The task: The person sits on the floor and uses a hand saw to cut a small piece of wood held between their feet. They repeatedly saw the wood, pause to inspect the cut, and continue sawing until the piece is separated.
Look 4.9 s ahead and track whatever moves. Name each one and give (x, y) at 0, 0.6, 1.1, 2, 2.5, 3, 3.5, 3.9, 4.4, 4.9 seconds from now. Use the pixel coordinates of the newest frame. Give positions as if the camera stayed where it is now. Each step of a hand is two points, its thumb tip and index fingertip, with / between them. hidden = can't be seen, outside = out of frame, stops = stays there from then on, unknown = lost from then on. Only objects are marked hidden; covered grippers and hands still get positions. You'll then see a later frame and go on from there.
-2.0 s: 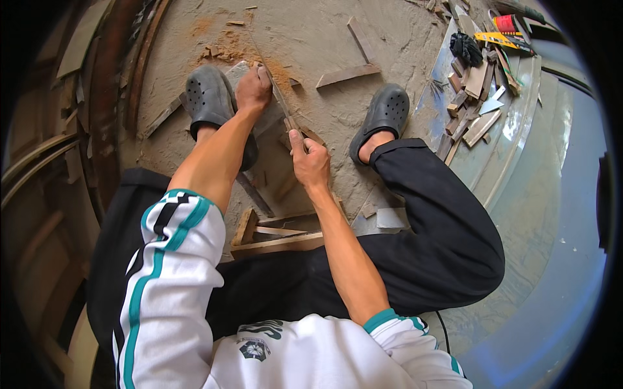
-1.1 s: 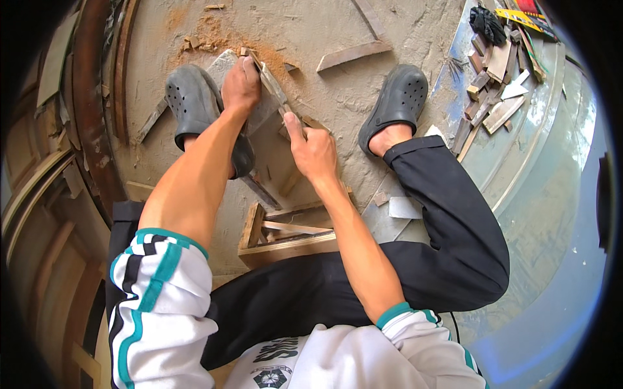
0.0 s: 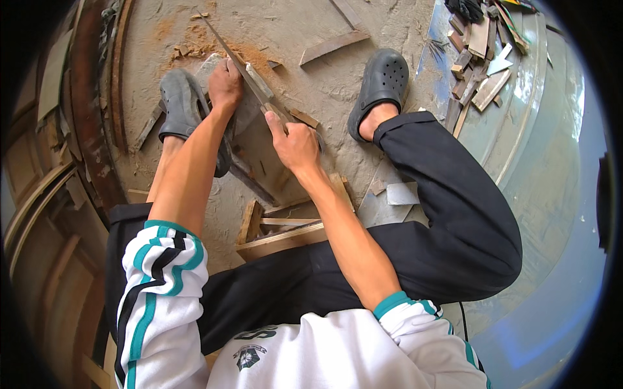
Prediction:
hand saw with wooden handle: (251, 83) (267, 97) (255, 84) (255, 84) (264, 101) (253, 83) (250, 77) (253, 83) (264, 100) (257, 80)
left hand: (233, 57)/(236, 63) (237, 59)/(240, 70) (236, 60)/(240, 71) (236, 61)/(240, 71) (235, 59)/(239, 70) (240, 60)/(240, 72) (241, 59)/(244, 72) stops
right hand: (268, 116)/(287, 144) (290, 133)/(301, 159) (272, 111)/(288, 135) (276, 122)/(289, 142) (287, 139)/(299, 164) (274, 123)/(286, 149) (270, 114)/(286, 137) (269, 121)/(287, 145) (288, 140)/(297, 163) (279, 118)/(288, 127)

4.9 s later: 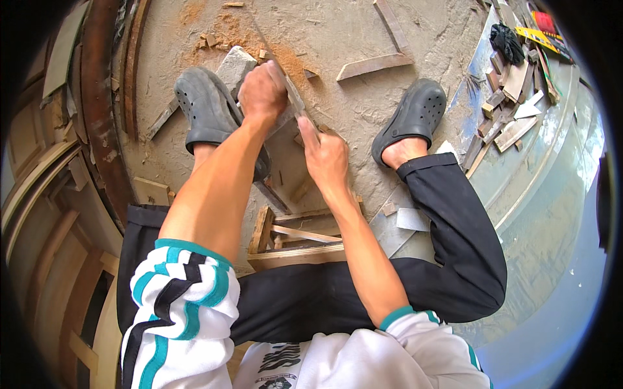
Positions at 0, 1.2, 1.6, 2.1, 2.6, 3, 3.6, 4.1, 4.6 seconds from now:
hand saw with wooden handle: (289, 89) (286, 95) (295, 114) (291, 104) (282, 84) (286, 90) (317, 143) (340, 107) (298, 102)
left hand: (275, 64)/(276, 77) (277, 65)/(274, 76) (274, 63)/(272, 75) (269, 64)/(269, 76) (266, 60)/(267, 79) (268, 62)/(268, 80) (263, 60)/(265, 76) (264, 54)/(267, 68) (267, 57)/(271, 68)
right hand: (308, 136)/(315, 144) (302, 146)/(309, 166) (313, 164)/(317, 188) (310, 152)/(321, 179) (303, 134)/(313, 161) (308, 137)/(317, 161) (334, 165)/(332, 196) (356, 159)/(350, 192) (319, 150)/(333, 175)

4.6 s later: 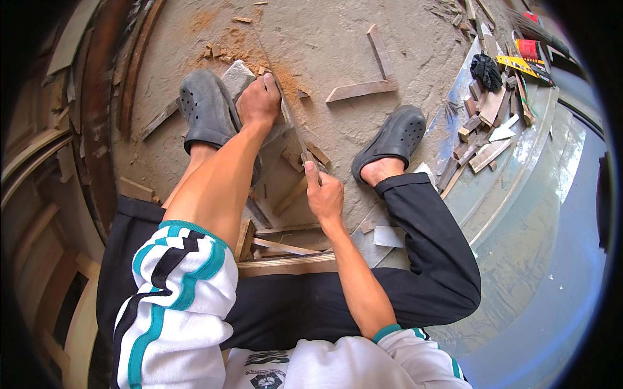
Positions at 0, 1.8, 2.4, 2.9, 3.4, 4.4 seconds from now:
hand saw with wooden handle: (291, 119) (290, 124) (291, 147) (291, 118) (293, 128) (294, 137)
right hand: (307, 163)/(317, 189) (301, 169)/(302, 188) (304, 183)/(309, 205) (305, 167)/(313, 195) (308, 176)/(316, 204) (305, 173)/(306, 198)

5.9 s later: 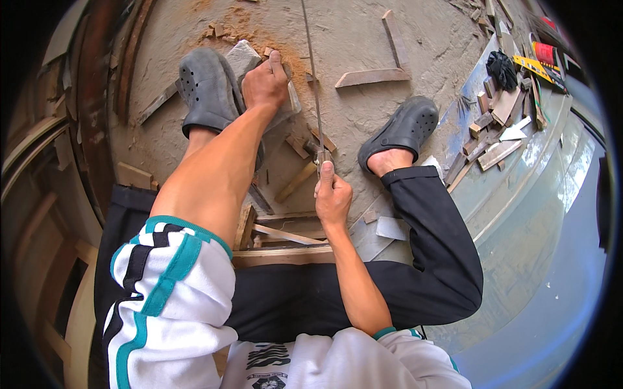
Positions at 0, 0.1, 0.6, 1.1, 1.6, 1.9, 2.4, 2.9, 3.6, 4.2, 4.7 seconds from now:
hand saw with wooden handle: (318, 109) (308, 108) (302, 117) (302, 118) (293, 109) (296, 111) (290, 97) (297, 117) (292, 85) (304, 112) (308, 107)
left hand: (278, 52)/(277, 67) (276, 53)/(276, 68) (279, 53)/(278, 69) (275, 52)/(276, 69) (276, 51)/(273, 69) (272, 51)/(268, 70) stops
right hand: (324, 164)/(319, 191) (322, 164)/(318, 193) (318, 170)/(317, 199) (310, 159)/(307, 172) (304, 163)/(309, 187) (309, 161)/(310, 183) (301, 145)/(306, 169) (310, 162)/(313, 187) (302, 127)/(309, 159) (330, 149)/(319, 180) (329, 153)/(333, 181)

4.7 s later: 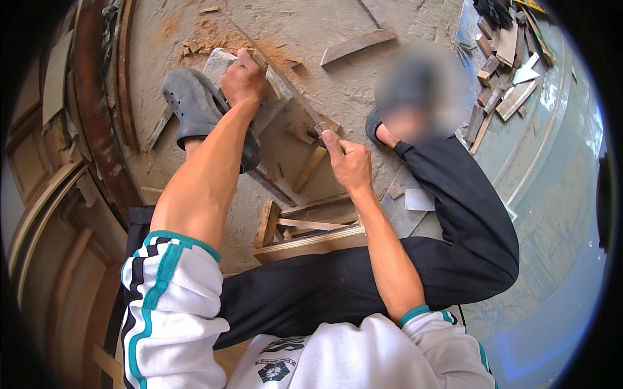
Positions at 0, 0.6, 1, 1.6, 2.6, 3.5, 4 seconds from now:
hand saw with wooden handle: (294, 92) (287, 93) (286, 95) (333, 80) (270, 79) (283, 95) (293, 105)
left hand: (244, 50)/(248, 69) (249, 47)/(255, 66) (251, 48)/(254, 66) (272, 50)/(255, 54) (248, 51)/(247, 67) stops
right hand: (324, 133)/(341, 161) (315, 136)/(321, 169) (304, 141)/(329, 158) (343, 121)/(356, 151) (289, 119)/(315, 148) (305, 138)/(325, 168) (318, 149)/(337, 176)

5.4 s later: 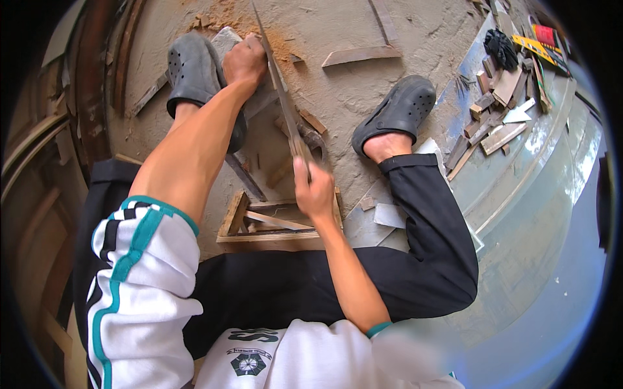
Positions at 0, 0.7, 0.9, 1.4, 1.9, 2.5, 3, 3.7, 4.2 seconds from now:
hand saw with wooden handle: (284, 103) (280, 102) (277, 76) (276, 90) (283, 100) (280, 99) (277, 82) stops
right hand: (297, 151)/(298, 170) (287, 148)/(289, 163) (285, 130)/(288, 147) (286, 137)/(287, 145) (295, 144)/(298, 160) (291, 143)/(292, 152) (291, 137)/(293, 147) (298, 138)/(299, 151) (291, 127)/(295, 141)

